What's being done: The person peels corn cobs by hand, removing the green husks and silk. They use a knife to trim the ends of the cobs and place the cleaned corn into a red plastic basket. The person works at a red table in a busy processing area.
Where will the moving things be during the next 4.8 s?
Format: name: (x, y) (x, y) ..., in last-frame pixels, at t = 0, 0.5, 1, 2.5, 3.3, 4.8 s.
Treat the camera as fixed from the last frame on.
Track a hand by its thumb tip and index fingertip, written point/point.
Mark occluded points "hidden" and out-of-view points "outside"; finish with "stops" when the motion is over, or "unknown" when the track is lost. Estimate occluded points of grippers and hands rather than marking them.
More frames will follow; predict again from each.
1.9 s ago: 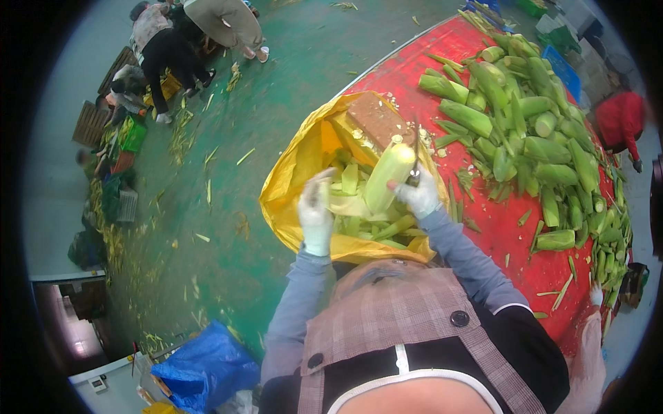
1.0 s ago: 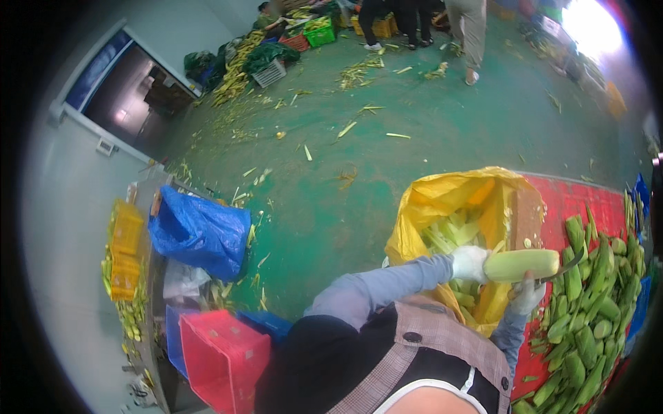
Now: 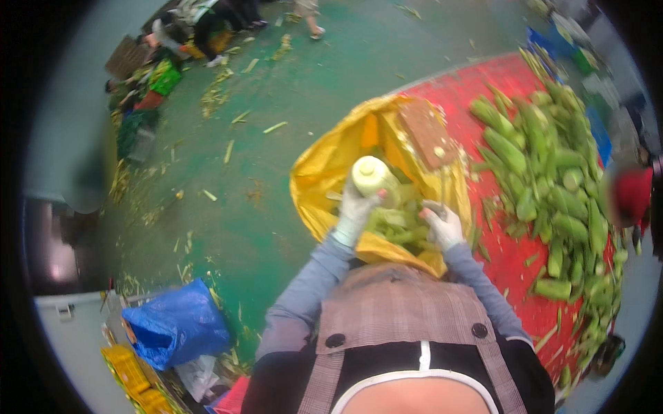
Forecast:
small knife: (427, 207) (392, 229) hidden (460, 240) hidden (433, 218)
pale corn cob: (373, 180) (389, 232) (373, 224) (414, 234) (422, 334) hidden
ear of corn: hidden hidden hidden hidden (566, 202) (395, 211)
left hand: (387, 195)/(373, 167) (396, 253)/(395, 226) (384, 248)/(375, 206) (427, 236)/(426, 226) (538, 206)/(560, 194) (384, 201)/(393, 201)
right hand: (425, 211)/(422, 204) (406, 236)/(408, 231) (408, 232)/(406, 236) (451, 246)/(463, 233) (424, 338)/(421, 338) (437, 239)/(440, 218)

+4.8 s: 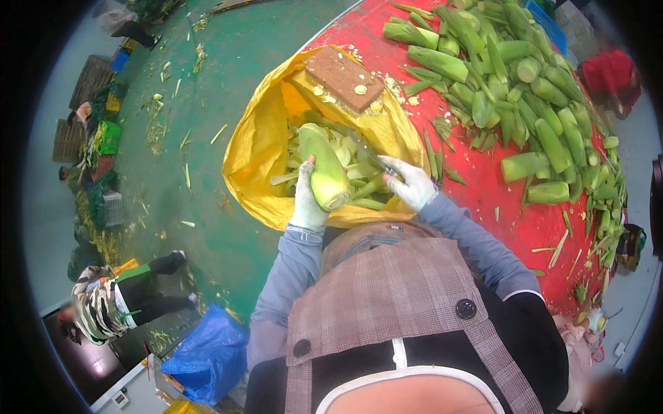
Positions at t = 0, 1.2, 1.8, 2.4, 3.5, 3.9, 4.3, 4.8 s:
small knife: (373, 158) (379, 126) (325, 157) (312, 170) (375, 125) (368, 131) (372, 110) (356, 110)
ear of corn: (324, 168) (313, 187) (326, 164) (324, 171) (312, 157) (331, 155) (348, 150) (303, 150)
left hand: (311, 162)/(325, 157) (292, 187)/(320, 177) (298, 158)/(325, 143) (290, 162)/(318, 146) (329, 154)/(293, 142) (358, 168)/(313, 139) (366, 173)/(325, 136) (311, 152)/(308, 141)
right hand: (385, 179)/(381, 157) (385, 136)/(383, 116) (347, 179)/(346, 144) (349, 183)/(330, 156) (354, 155)/(371, 115) (353, 156)/(350, 144) (367, 148)/(358, 138) (345, 159)/(344, 139)

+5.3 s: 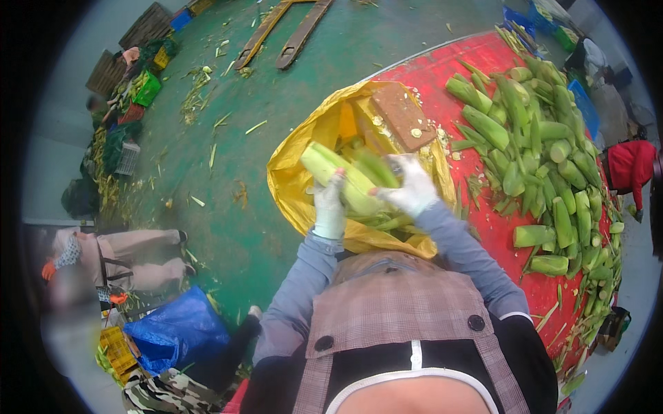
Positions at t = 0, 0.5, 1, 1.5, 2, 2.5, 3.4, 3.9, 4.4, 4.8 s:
small knife: (398, 168) (392, 160) (422, 170) (401, 194) (453, 173) (445, 227) (387, 228) (424, 213) (442, 331) (438, 323)
ear of corn: (342, 178) (348, 183) (333, 180) (374, 188) (326, 165) (427, 211) (377, 232) (405, 246) (434, 321) (440, 318)
left hand: (334, 174)/(333, 164) (352, 185)/(344, 170) (336, 179)/(327, 163) (387, 202)/(368, 176) (306, 156)/(315, 150) (388, 201)/(391, 212) (383, 249)/(389, 221) (396, 266)/(426, 238) (500, 234)/(518, 226) (525, 237)/(531, 214)
right hand: (378, 185)/(393, 157) (383, 184)/(388, 179) (404, 177)/(415, 156) (398, 207)/(400, 195) (443, 176)/(451, 166) (417, 223)/(431, 203) (401, 240)/(399, 232) (419, 231)/(405, 235) (443, 323)/(434, 322) (431, 319)/(431, 322)

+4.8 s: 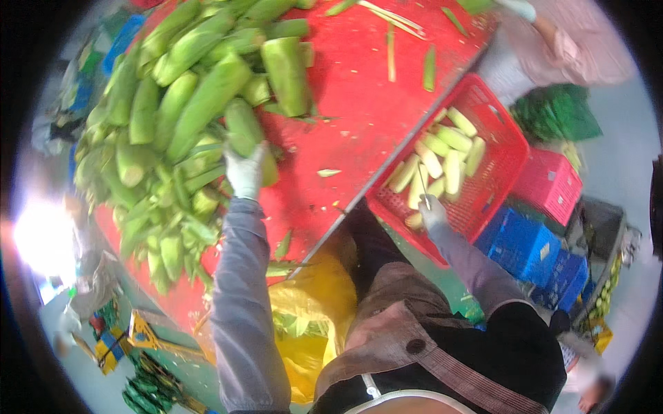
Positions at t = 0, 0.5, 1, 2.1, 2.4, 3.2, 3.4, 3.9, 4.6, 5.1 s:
small knife: (424, 188) (286, 340) (291, 385) (315, 393) (303, 384) (277, 399) outside (276, 392) (245, 358) (269, 383)
ear of corn: (250, 140) (263, 336) (292, 378) (306, 393) (307, 396) (299, 406) (294, 401) (291, 380) (285, 378) (296, 396)
left hand: (265, 143)/(232, 138) (247, 333)/(254, 314) (284, 376)/(280, 360) (314, 395)/(297, 380) (320, 397)/(301, 384) (313, 408)/(291, 390) (312, 404)/(291, 384) (294, 374)/(290, 368) (292, 370)/(289, 378) (296, 380)/(292, 374)
right hand: (419, 204)/(424, 197) (307, 336)/(279, 324) (300, 377)/(281, 376) (306, 385)/(290, 388) (303, 388)/(292, 384) (277, 395)/(271, 391) (296, 406)/(291, 410) (236, 380)/(228, 366) (273, 356)/(275, 353) (290, 382)/(280, 377)

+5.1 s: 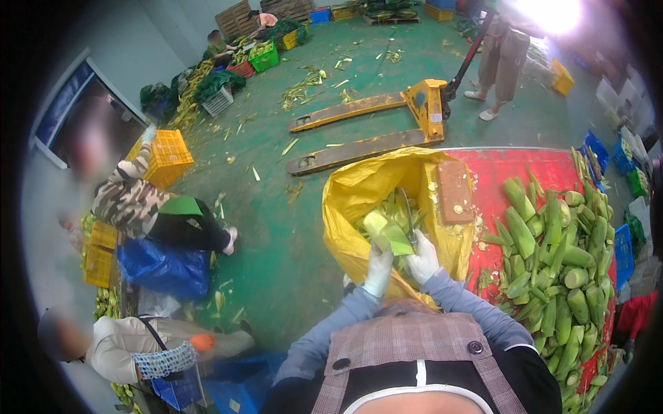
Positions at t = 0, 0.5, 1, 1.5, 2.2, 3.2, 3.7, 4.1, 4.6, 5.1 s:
small knife: (410, 219) (453, 209) (402, 220) (406, 206) (408, 218) (439, 192) (461, 209) (443, 202) (471, 172) (518, 172)
ear of corn: (383, 232) (346, 225) (379, 240) (384, 248) (388, 251) (382, 233) (342, 228) (421, 214) (469, 191) (484, 199)
left hand: (391, 242)/(388, 230) (332, 226)/(336, 216) (381, 242)/(374, 227) (390, 254)/(380, 232) (392, 255)/(386, 233) (381, 230)/(384, 209) (323, 222)/(330, 204) (416, 245)/(400, 207) (444, 234)/(442, 214) (450, 224)/(438, 188)
right hand: (400, 244)/(405, 232) (440, 219)/(449, 208) (393, 239)/(399, 225) (399, 235)/(402, 232) (401, 221)/(404, 218) (427, 207)/(422, 209) (450, 211)/(458, 201) (427, 214)/(425, 202) (485, 190)/(478, 183) (500, 189)/(493, 189)

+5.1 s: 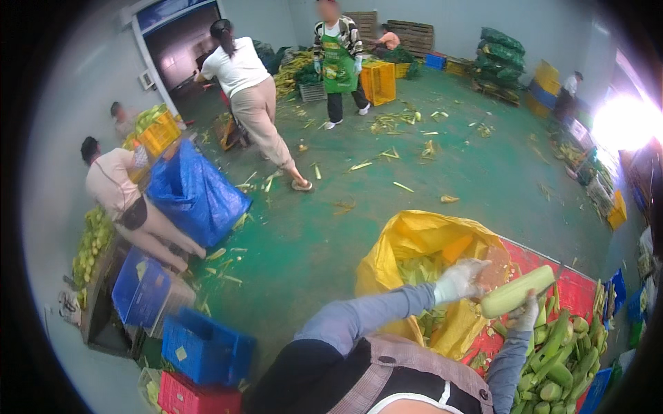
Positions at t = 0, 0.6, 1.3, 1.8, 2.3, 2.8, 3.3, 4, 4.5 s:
small knife: (553, 282) (453, 275) (455, 289) (444, 325) (456, 353) (382, 404) (413, 391) (412, 307) hidden
ear of corn: (517, 292) (410, 265) (422, 284) (424, 311) (420, 337) (401, 370) (428, 360) (413, 301) (397, 281)
left hand: (484, 298)/(489, 265) (405, 269)/(410, 264) (405, 301)/(426, 282) (442, 315)/(440, 321) (447, 346)/(433, 353) (431, 378)/(415, 382) (437, 336)/(453, 328) (398, 306)/(418, 303) (386, 288)/(412, 282)
right hand: (533, 289)/(527, 287) (440, 293)/(449, 288) (421, 284)/(442, 285) (439, 330)/(461, 323) (440, 359)/(454, 356) (387, 404)/(386, 389) (407, 376)/(410, 375) (406, 320)/(414, 319) (409, 348)/(412, 348)

